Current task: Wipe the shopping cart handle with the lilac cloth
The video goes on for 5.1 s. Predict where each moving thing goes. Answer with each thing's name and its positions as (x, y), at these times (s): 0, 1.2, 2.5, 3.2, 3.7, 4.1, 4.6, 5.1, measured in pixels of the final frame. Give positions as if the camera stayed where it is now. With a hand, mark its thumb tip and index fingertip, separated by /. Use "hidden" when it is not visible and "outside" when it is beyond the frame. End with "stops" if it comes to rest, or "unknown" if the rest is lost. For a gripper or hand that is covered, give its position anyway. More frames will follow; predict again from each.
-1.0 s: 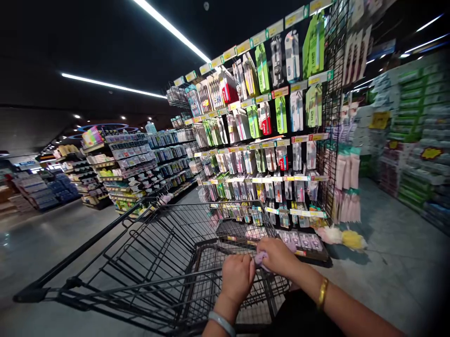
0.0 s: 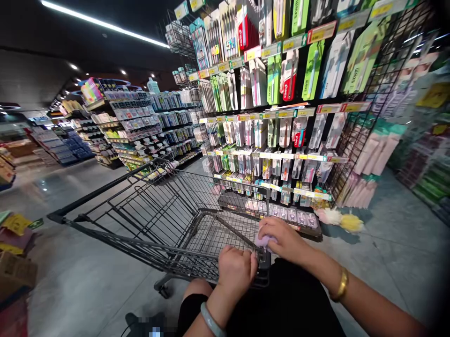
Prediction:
black wire shopping cart: (187, 221) (188, 222) (199, 221) (214, 214) (216, 213) (213, 210) (216, 209) (217, 206)
lilac cloth: (264, 241) (258, 244) (261, 223) (260, 227) (236, 261) (247, 250) (277, 235) (274, 252)
left hand: (253, 254)/(251, 264) (268, 271)/(260, 277) (266, 280)/(257, 285) (244, 277)/(236, 283) (234, 278)/(232, 278) (245, 269)/(237, 269) (250, 264)/(240, 267) (268, 247)/(263, 230)
right hand: (272, 238)/(262, 240) (260, 243)/(255, 241) (263, 222)/(261, 221) (261, 228)/(259, 226) (243, 254)/(240, 251) (250, 251)/(244, 243) (270, 243)/(276, 231) (274, 247)/(275, 238)

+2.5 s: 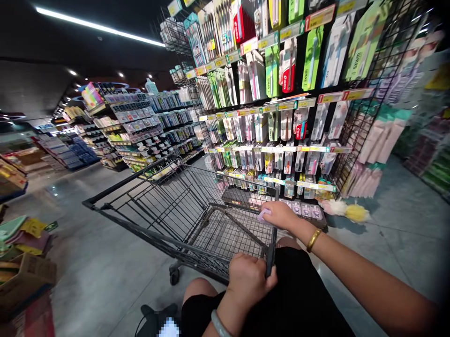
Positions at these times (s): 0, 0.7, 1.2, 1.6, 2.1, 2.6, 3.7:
black wire shopping cart: (204, 215) (218, 208) (219, 207) (217, 205) (219, 203) (220, 200) (225, 194)
lilac cloth: (264, 215) (263, 218) (242, 252) (251, 241) (280, 225) (278, 242) (283, 225)
left hand: (271, 268)/(262, 273) (249, 265)/(242, 271) (240, 266)/(238, 266) (251, 259)/(243, 259) (255, 253)/(245, 257) (271, 237)/(266, 222) (282, 211)/(276, 216)
right hand: (266, 213)/(264, 213) (264, 220)/(262, 218) (247, 244)/(245, 242) (254, 241)/(249, 235) (273, 234)/(279, 222) (278, 237)/(279, 229) (282, 225)/(284, 216)

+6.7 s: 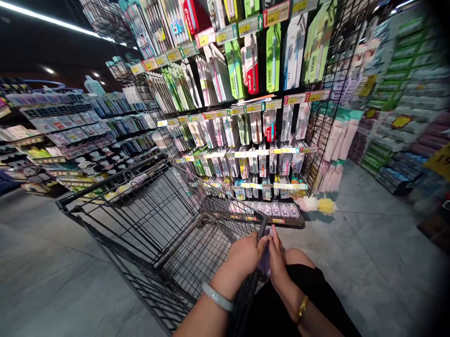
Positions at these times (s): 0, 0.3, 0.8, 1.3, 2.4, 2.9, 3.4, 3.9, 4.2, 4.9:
black wire shopping cart: (179, 239) (178, 243) (180, 237) (171, 242) (172, 244) (175, 237) (177, 237) (174, 240) stops
lilac cloth: (266, 251) (272, 246) (272, 236) (269, 234) (270, 237) (268, 255) (268, 255) (269, 242) (270, 236) (277, 256)
left hand: (266, 239)/(260, 242) (265, 239)/(259, 240) (265, 240)/(259, 239) (265, 238)/(258, 237) (269, 243)/(260, 244) (266, 242)/(260, 246) (266, 245)/(260, 245) (266, 248)/(259, 249) stops
right hand: (270, 241)/(272, 229) (273, 238)/(276, 229) (275, 232)/(277, 223) (266, 237)/(271, 225) (271, 233)/(269, 220) (267, 230)/(263, 225) (270, 233)/(265, 230) unknown

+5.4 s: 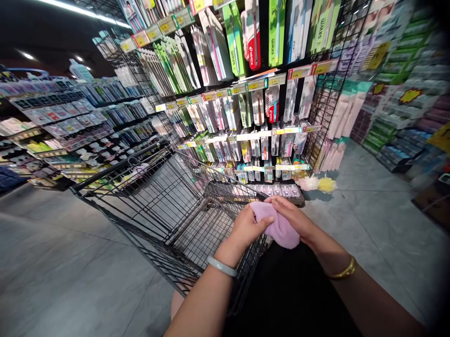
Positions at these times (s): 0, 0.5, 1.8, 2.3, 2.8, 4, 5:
black wire shopping cart: (186, 213) (186, 213) (172, 233) (174, 231) (174, 228) (202, 215) (204, 214)
lilac cloth: (277, 225) (260, 208) (263, 218) (269, 209) (261, 217) (271, 228) (276, 221)
left hand: (271, 215)/(265, 205) (259, 202)/(260, 201) (247, 202)/(244, 198) (245, 201)/(244, 199) (246, 203)/(248, 204) (255, 256)/(252, 248) (256, 263)/(252, 252)
right hand: (271, 201)/(267, 202) (262, 215)/(266, 195) (262, 228)/(256, 220) (270, 218)/(265, 209) (265, 219)/(258, 213) (270, 226)/(270, 217) (274, 215)/(274, 210)

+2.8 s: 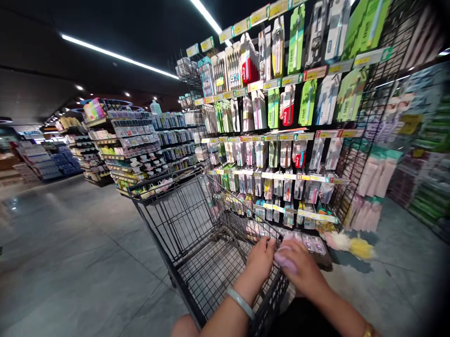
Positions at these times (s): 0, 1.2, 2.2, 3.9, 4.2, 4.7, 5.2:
black wire shopping cart: (208, 243) (230, 239) (231, 238) (223, 246) (220, 249) (217, 247) (216, 240)
lilac cloth: (285, 259) (295, 276) (300, 272) hidden (290, 289) (287, 275) (285, 266)
left hand: (273, 239)/(272, 241) (278, 300)/(273, 292) (278, 308)/(272, 297) (276, 319)/(272, 293) (274, 319)/(269, 296) (275, 309)/(272, 293) (271, 287)/(268, 274)
right hand: (290, 263)/(283, 254) (294, 273)/(294, 263) (298, 263)/(298, 258) unknown

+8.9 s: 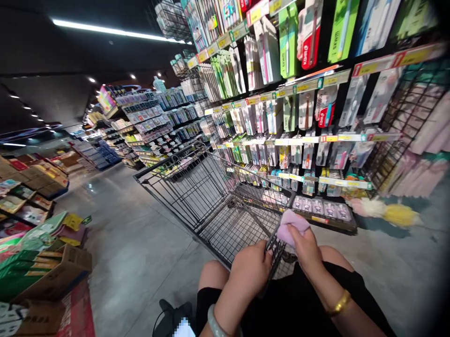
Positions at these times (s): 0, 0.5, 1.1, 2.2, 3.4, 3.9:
black wire shopping cart: (222, 206) (225, 201) (225, 197) (210, 199) (200, 201) (195, 206)
lilac cloth: (292, 227) (295, 219) (300, 211) hidden (247, 239) (256, 240)
left hand: (270, 252)/(267, 247) (286, 224)/(284, 211) (287, 217)/(287, 215) (265, 208)/(267, 205) (243, 234)/(235, 236) (254, 223)/(245, 228)
right hand: (288, 227)/(290, 217) (291, 221)/(295, 212) (298, 211)/(302, 204) unknown

